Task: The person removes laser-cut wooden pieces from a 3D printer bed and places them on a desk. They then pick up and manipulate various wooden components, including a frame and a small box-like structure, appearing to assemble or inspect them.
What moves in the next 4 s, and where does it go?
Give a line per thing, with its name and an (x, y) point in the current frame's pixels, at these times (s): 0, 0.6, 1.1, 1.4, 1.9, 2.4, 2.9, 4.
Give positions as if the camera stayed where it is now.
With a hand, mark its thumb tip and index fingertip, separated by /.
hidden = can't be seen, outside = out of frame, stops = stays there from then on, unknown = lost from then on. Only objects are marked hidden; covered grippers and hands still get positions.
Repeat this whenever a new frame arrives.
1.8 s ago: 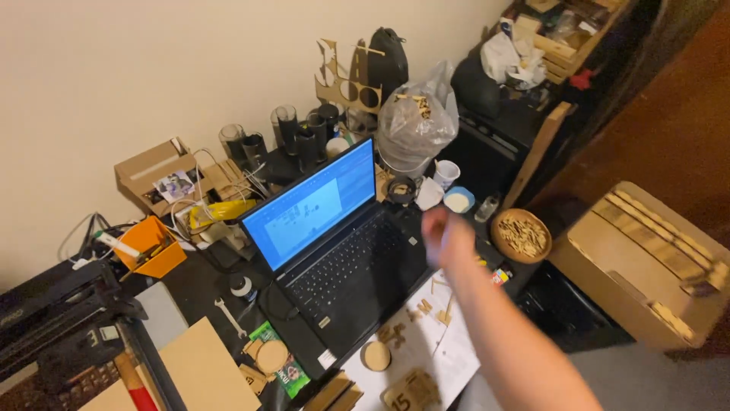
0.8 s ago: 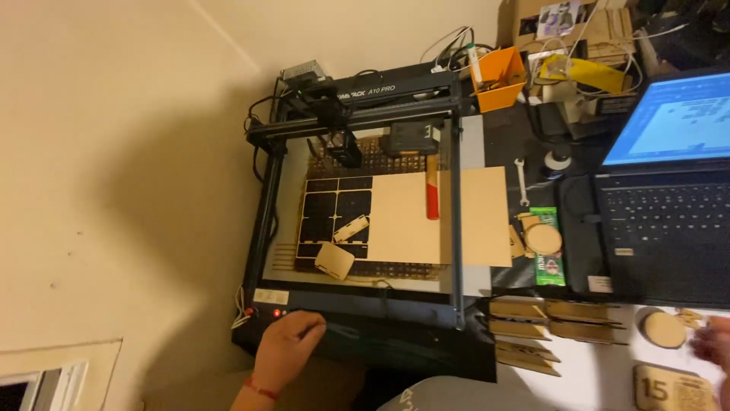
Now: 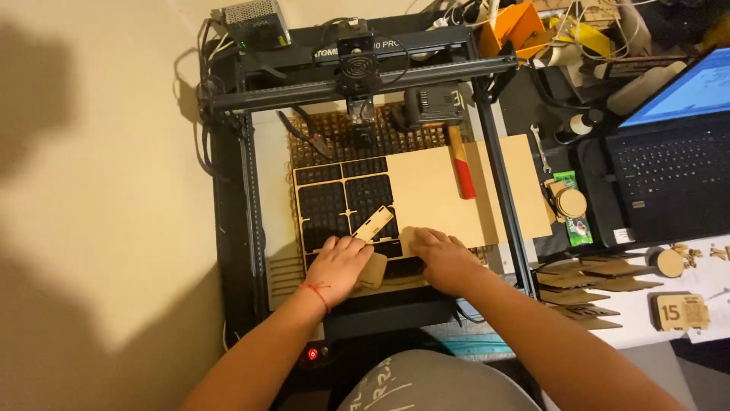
rounded wooden panel with tabs: (370, 271) (384, 281) (540, 382) outside outside outside outside outside
left hand: (362, 282)/(366, 256) (387, 253)/(394, 254) (495, 358)/(482, 390) outside outside outside outside outside
right hand: (426, 271)/(411, 249) (421, 278)/(413, 229) (550, 364)/(561, 374) outside outside outside outside outside

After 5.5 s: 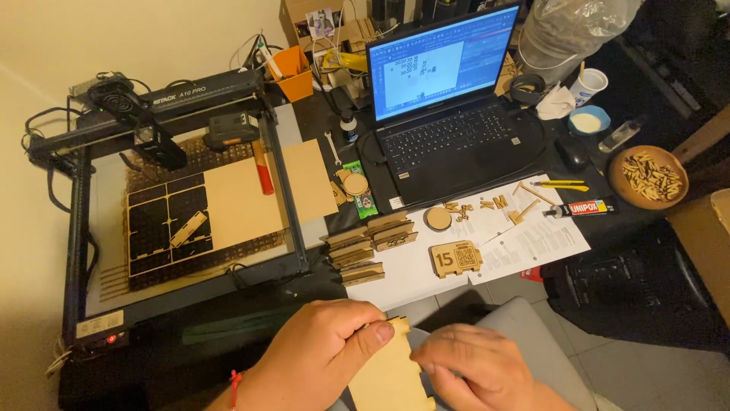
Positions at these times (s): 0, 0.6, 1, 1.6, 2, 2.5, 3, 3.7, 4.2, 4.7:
rounded wooden panel with tabs: (390, 374) (393, 375) (414, 293) (408, 280) (404, 282) (436, 309) (442, 299) (420, 298) (421, 313) (462, 278)
thin wooden scrap strip: hidden hidden hidden hidden hidden hidden (380, 357) hidden hidden (285, 345)
left hand: (390, 327)/(371, 352) (390, 326)/(374, 345) (392, 340)/(405, 335) (373, 297)/(368, 314) (369, 294)/(381, 301) (401, 324)/(389, 331) (404, 323)/(377, 346) (389, 317)/(380, 322) (401, 313)/(399, 330) (290, 345)/(303, 349)
right hand: (432, 359)/(417, 354) (462, 369)/(436, 358) (443, 328)/(429, 343) (420, 316)/(410, 325) (473, 386)/(473, 379) (441, 370)/(435, 340) (425, 331)/(423, 330) (471, 346)/(490, 361) (449, 323)/(444, 328) (489, 287)/(488, 295)

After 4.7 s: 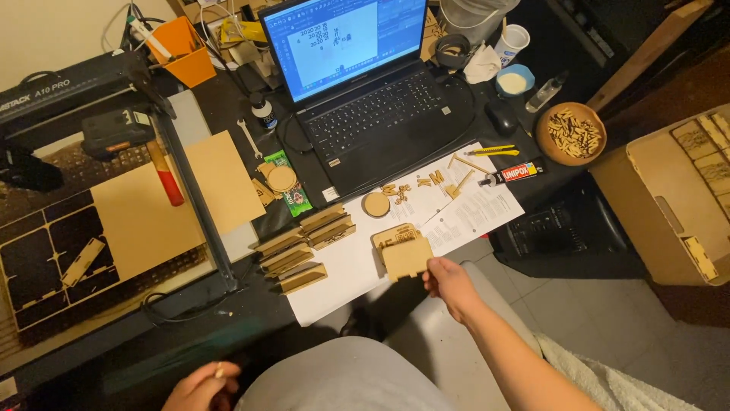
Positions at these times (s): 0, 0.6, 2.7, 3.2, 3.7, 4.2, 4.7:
rounded wooden panel with tabs: (406, 257) (403, 244) (399, 238) stops
narrow slotted wooden plate: (83, 261) (83, 261) hidden hidden (286, 277) (330, 244) (358, 250)
thin wooden scrap strip: (219, 372) (205, 373) (410, 216) hidden hidden hidden hidden
left hand: (225, 371)/(242, 371) (210, 382)/(223, 393) unknown
right hand: (431, 265)/(431, 275) (411, 259)/(418, 245) (420, 233)/(419, 226) (508, 84)/(500, 95) (357, 208)/(342, 207) (358, 240)/(357, 250) (389, 242)/(367, 241)

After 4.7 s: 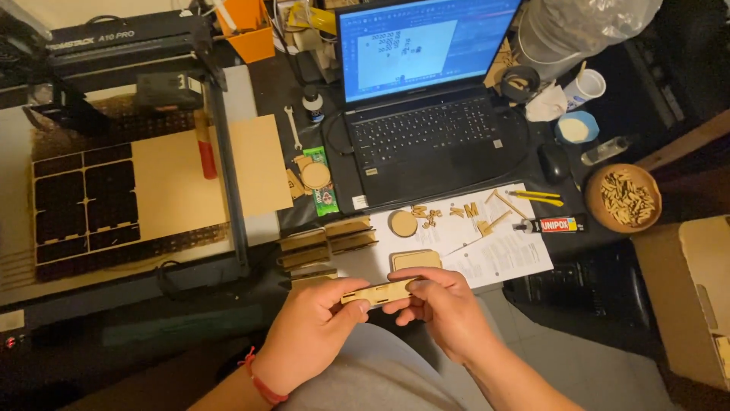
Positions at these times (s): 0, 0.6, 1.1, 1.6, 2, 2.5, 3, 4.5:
narrow slotted wooden plate: (380, 293) (400, 291) (397, 296) (387, 304) (376, 311) (377, 316) (382, 332) (384, 336)
left hand: (362, 302)/(370, 288) (389, 297)/(397, 286) (386, 301)/(393, 291) (376, 305)/(387, 304) (373, 313)/(372, 307) (374, 320)/(372, 314) (371, 324)/(378, 318) (364, 325)/(371, 322)
right hand: (413, 288)/(389, 280) (439, 274)/(422, 273) (442, 276)/(438, 271) (397, 311)/(390, 307) (378, 327)/(388, 340) (379, 333)/(372, 325) (390, 318)/(384, 322) (389, 326)/(377, 321)

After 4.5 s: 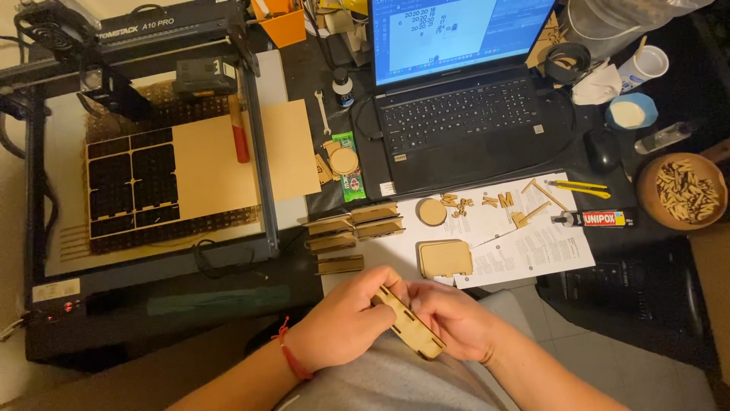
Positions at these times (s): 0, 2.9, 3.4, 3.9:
narrow slotted wooden plate: (408, 323) (448, 254) stops
right hand: (415, 313)/(402, 308) (551, 179)/(543, 176) (432, 251)/(427, 246) (251, 226)/(251, 218)

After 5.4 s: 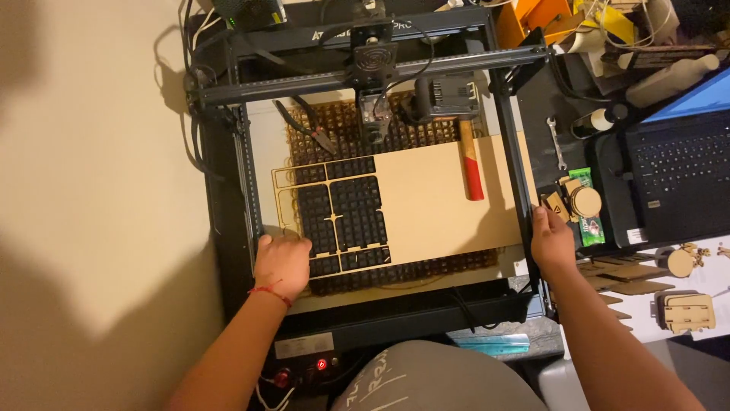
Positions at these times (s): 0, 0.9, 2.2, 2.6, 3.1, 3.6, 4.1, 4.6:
large wooden sheet with cut-outs: (408, 204) (393, 213) (411, 200) (414, 194) (418, 180) stops
hammer with red and wooden handle: (470, 161) (470, 161) (479, 158) (482, 156) stops
left hand: (299, 259)/(302, 256) (299, 272)/(291, 254) (311, 257)/(309, 249) (308, 241)/(307, 234) (321, 229)/(323, 223) (373, 253)/(367, 260) (332, 256)/(336, 244) (355, 258)/(352, 253)
right hand: (536, 207)/(537, 210) (522, 221)/(530, 218) (523, 216)/(529, 216) (524, 215)/(530, 217) (531, 214)/(540, 211) (390, 265)/(393, 264) (386, 265)/(387, 263) (373, 255)/(371, 253)

